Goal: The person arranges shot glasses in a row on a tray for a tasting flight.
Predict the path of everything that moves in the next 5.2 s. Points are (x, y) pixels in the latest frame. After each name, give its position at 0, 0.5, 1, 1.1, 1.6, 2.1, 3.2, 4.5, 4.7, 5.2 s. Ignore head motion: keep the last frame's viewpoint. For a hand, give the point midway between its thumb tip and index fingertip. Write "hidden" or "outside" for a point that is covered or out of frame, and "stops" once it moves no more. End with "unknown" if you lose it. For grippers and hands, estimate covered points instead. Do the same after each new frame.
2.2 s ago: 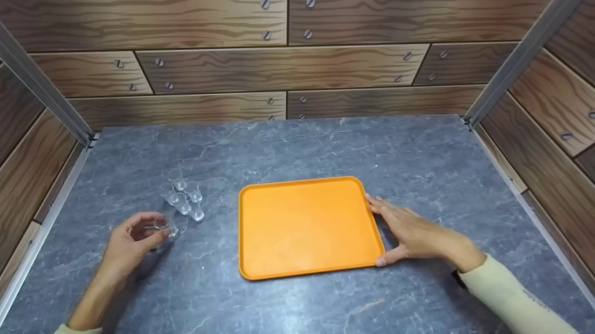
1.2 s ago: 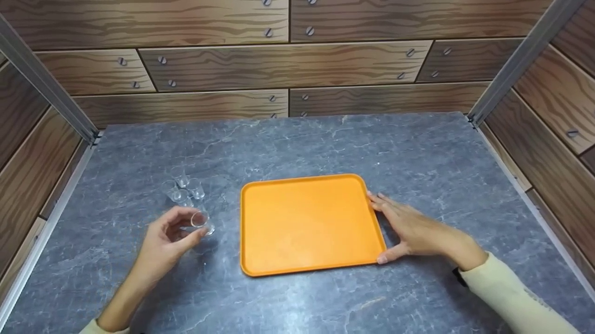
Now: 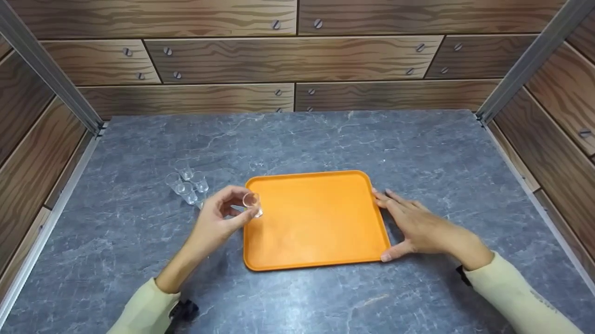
clear shot glass: (253, 205) (267, 201) (283, 195) (288, 194) (311, 191) (329, 197) (346, 189) stops
left hand: (266, 208) (279, 203) (295, 197) (300, 196) (322, 193) (339, 200) (355, 191) (357, 187) (354, 187) (346, 188)

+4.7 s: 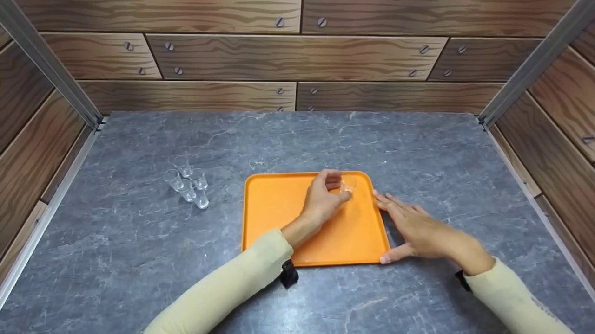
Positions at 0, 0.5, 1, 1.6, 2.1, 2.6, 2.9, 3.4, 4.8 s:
left hand: (354, 188) (347, 189) (340, 188) (329, 191) (314, 191) (288, 193) (270, 198) (244, 201) (207, 204)

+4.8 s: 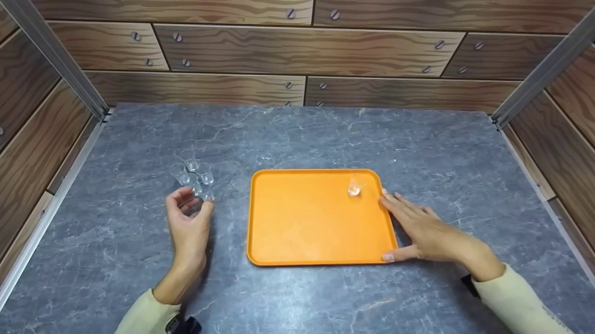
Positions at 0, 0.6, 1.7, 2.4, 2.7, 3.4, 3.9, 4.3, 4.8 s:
clear shot glass: (205, 193) (205, 193) (205, 193) (211, 196) (218, 196) (250, 193) (279, 193) (295, 190) (313, 188)
left hand: (214, 200) (215, 196) (219, 194) (226, 195) (232, 196) (264, 193) (291, 192) (307, 191) (324, 188)

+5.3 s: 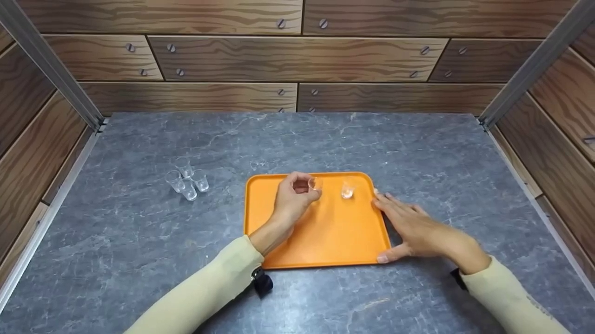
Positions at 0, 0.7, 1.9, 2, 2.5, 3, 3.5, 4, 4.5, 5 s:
left hand: (326, 192) (327, 193) (307, 192) (303, 193) (264, 196) (225, 202) (201, 203) (196, 198) (198, 193) (200, 190)

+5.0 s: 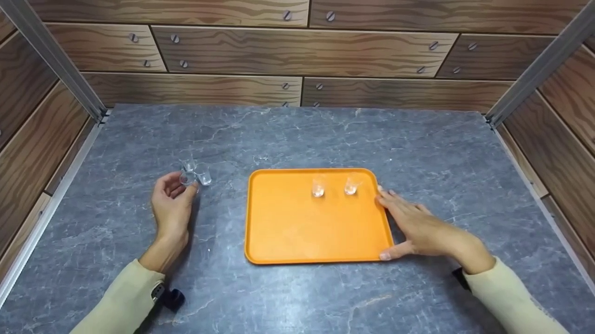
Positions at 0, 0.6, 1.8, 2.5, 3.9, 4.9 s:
clear shot glass: (190, 183) (188, 185) (197, 188) (226, 187) (273, 186) (281, 187)
left hand: (202, 184) (202, 186) (210, 189) (239, 187) (286, 186) (293, 189)

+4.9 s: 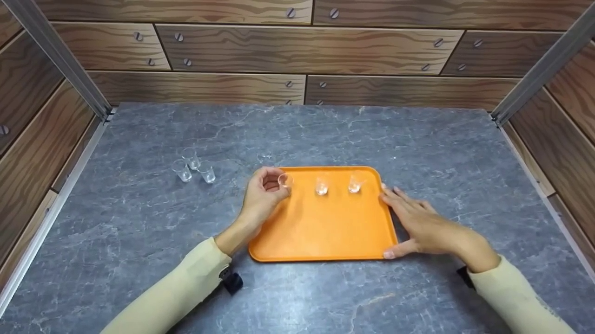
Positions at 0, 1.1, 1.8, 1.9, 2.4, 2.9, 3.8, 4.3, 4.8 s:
left hand: (297, 187) (290, 185) (261, 185) (253, 185) (226, 186) (215, 183) (218, 176) (224, 176) (226, 174)

